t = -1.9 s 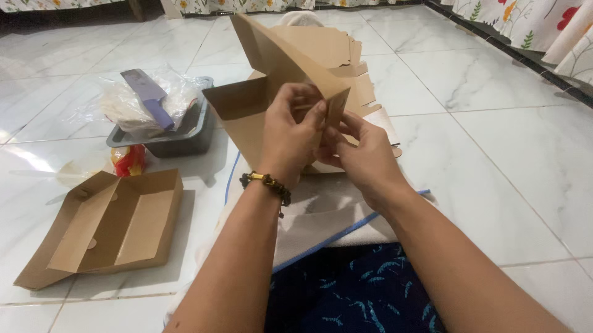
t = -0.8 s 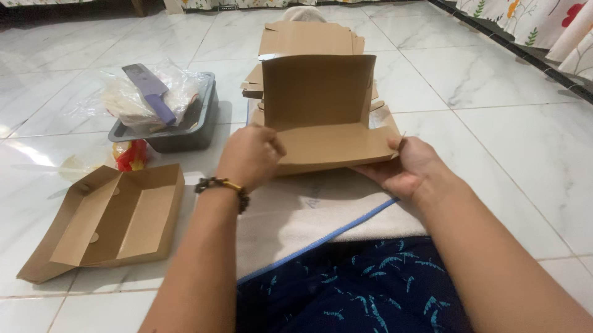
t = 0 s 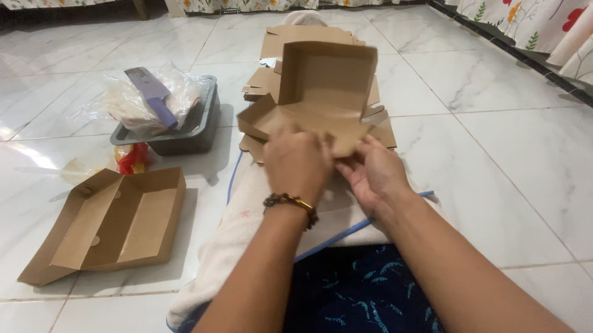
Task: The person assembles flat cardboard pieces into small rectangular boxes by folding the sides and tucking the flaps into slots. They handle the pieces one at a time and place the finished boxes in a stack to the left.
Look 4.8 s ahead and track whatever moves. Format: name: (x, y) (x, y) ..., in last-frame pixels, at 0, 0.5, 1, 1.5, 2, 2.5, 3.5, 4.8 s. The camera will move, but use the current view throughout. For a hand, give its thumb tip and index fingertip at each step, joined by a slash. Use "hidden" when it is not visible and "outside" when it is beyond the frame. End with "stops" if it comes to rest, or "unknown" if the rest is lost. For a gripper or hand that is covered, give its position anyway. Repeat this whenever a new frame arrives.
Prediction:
brown cardboard box with lid: (317, 106) (304, 107) (278, 95) (279, 96) (285, 90) (262, 101) (245, 113) (318, 118)
left hand: (330, 138)/(323, 146) (315, 151)/(310, 157) (321, 153)/(316, 157) (321, 151)/(317, 155) (320, 148)/(323, 152) (324, 163)/(318, 156) (332, 141)/(329, 143) (285, 156)/(283, 159)
right hand: (362, 139)/(353, 126) (336, 159)/(337, 155) (328, 154)/(330, 154) (329, 155)/(330, 156) (333, 155)/(334, 153) (331, 160)/(335, 162) (327, 141)/(321, 149) (357, 154)/(367, 156)

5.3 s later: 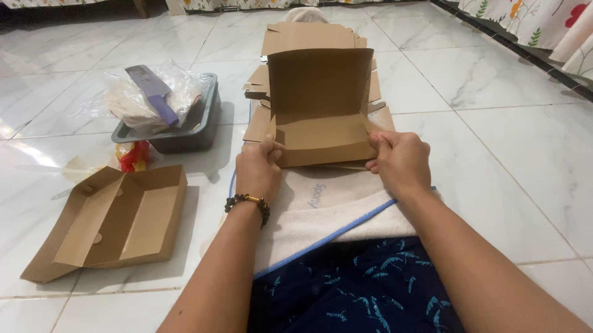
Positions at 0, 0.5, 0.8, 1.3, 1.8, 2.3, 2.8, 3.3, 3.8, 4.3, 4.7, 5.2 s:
brown cardboard box with lid: (322, 115) (320, 112) (300, 128) (306, 118) (333, 100) (302, 110) (296, 128) (312, 115) (336, 157) (336, 157) (335, 158) (340, 155)
left hand: (275, 148)/(281, 148) (283, 146)/(284, 164) (227, 91)/(208, 94) (221, 102)/(228, 130) (289, 100)/(291, 105) (261, 106)/(279, 104) (241, 115)/(288, 104) (225, 98)/(251, 100) (287, 130)/(292, 120) (306, 125)/(303, 124) (300, 123)/(297, 120) (301, 117)/(292, 102)
right hand: (372, 135)/(369, 138) (372, 135)/(371, 130) (386, 122)/(378, 124) (427, 88)/(363, 94) (400, 99)/(390, 102) (341, 116)/(365, 67) (333, 140)/(335, 131) (375, 111)/(356, 96) (368, 125)/(334, 112) (366, 124)/(338, 112) (358, 122)/(356, 119) (386, 126)/(369, 121)

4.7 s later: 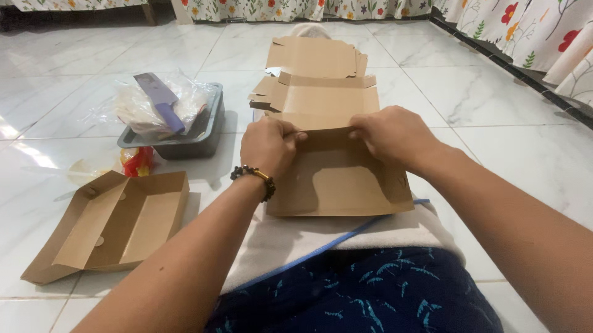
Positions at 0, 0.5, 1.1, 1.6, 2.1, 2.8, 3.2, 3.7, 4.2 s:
brown cardboard box with lid: (335, 168) (340, 166) (321, 153) (136, 153) (94, 196) (109, 204) (103, 215) (98, 210) (96, 231)
left hand: (303, 134)/(300, 131) (303, 129)/(296, 114) (267, 129)/(264, 132) (58, 189)/(86, 188) (35, 219)/(59, 233) (119, 208)/(81, 210) (158, 221)/(156, 227) (144, 212)/(151, 214) (163, 240)/(169, 221)
right hand: (359, 135)/(356, 131) (385, 139)/(369, 134) (377, 126)/(370, 112) (250, 153)/(243, 148) (212, 214)/(219, 217) (209, 219)/(217, 223) (268, 157)/(267, 141) (290, 174)/(290, 156) (291, 173)/(291, 156)

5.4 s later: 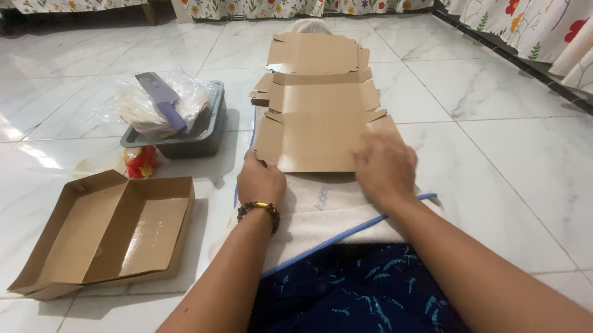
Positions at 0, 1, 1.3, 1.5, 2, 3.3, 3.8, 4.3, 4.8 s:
die-cut cardboard box blank: (322, 126) (320, 124) (313, 123) (313, 125) (312, 123) (306, 101) (302, 100) (303, 98) (311, 87)
left hand: (270, 167)/(258, 154) (270, 161)/(255, 151) (270, 155)/(263, 152) (273, 158)/(262, 152) (350, 165)/(344, 152) (347, 105)/(329, 127) (329, 129)/(328, 131) (325, 128)/(324, 128) (334, 120)/(336, 124)
right hand: (356, 152)/(365, 136) (378, 157)/(376, 150) (373, 157)/(372, 146) (377, 149)/(373, 127) (378, 145)/(386, 112) (359, 156)/(355, 126) (335, 196)/(321, 166) (333, 173)/(329, 166) (357, 129)/(354, 138)

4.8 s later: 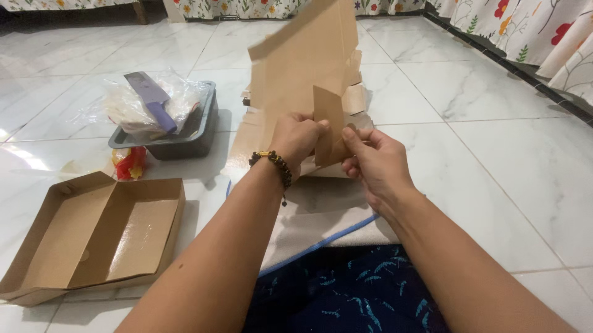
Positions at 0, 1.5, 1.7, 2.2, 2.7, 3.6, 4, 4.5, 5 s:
die-cut cardboard box blank: (301, 88) (274, 111) (275, 115) (274, 119) (283, 78) (324, 89) (291, 78) (291, 91) (296, 77)
left hand: (325, 121)/(327, 125) (341, 128)/(334, 120) (327, 116)/(327, 113) (331, 122)/(311, 116) (346, 100)/(315, 97) (315, 160)/(324, 145) (322, 136)/(320, 129) (319, 136)/(314, 130) (316, 124)/(316, 115)
right hand: (347, 130)/(344, 138) (352, 116)/(339, 111) (346, 114)/(373, 103) (366, 102)/(348, 140) (367, 99)/(348, 129) (351, 120)/(342, 127) (334, 132)/(342, 128) (337, 129)/(351, 130) (337, 132)/(351, 107)

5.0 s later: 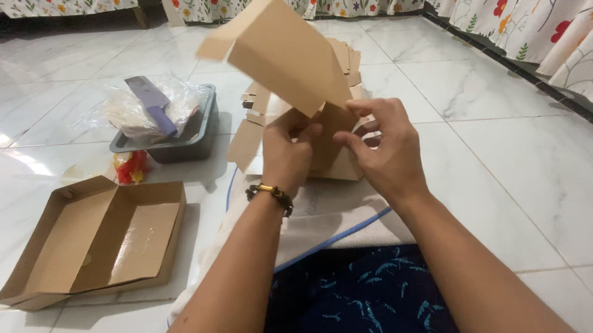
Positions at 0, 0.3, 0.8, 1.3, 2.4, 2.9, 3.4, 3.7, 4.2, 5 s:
die-cut cardboard box blank: (296, 81) (290, 94) (299, 94) (309, 96) (316, 114) (256, 136) (266, 138) (279, 124) (273, 141) (280, 131)
left hand: (317, 128)/(317, 119) (314, 136)/(312, 128) (313, 135)/(313, 126) (335, 140)/(330, 130) (267, 152)/(275, 142) (311, 165)/(329, 134) (305, 165)/(308, 160) (295, 113)/(295, 119) (312, 131)/(301, 137) (291, 126)/(286, 124)
right hand: (338, 136)/(352, 111) (337, 131)/(340, 127) (351, 138)/(355, 141) (365, 142)/(350, 131) (389, 114)/(378, 113) (334, 132)/(327, 122) (352, 151)/(342, 150) (297, 174)/(321, 120) (321, 170)/(333, 120) (311, 154)/(311, 153)

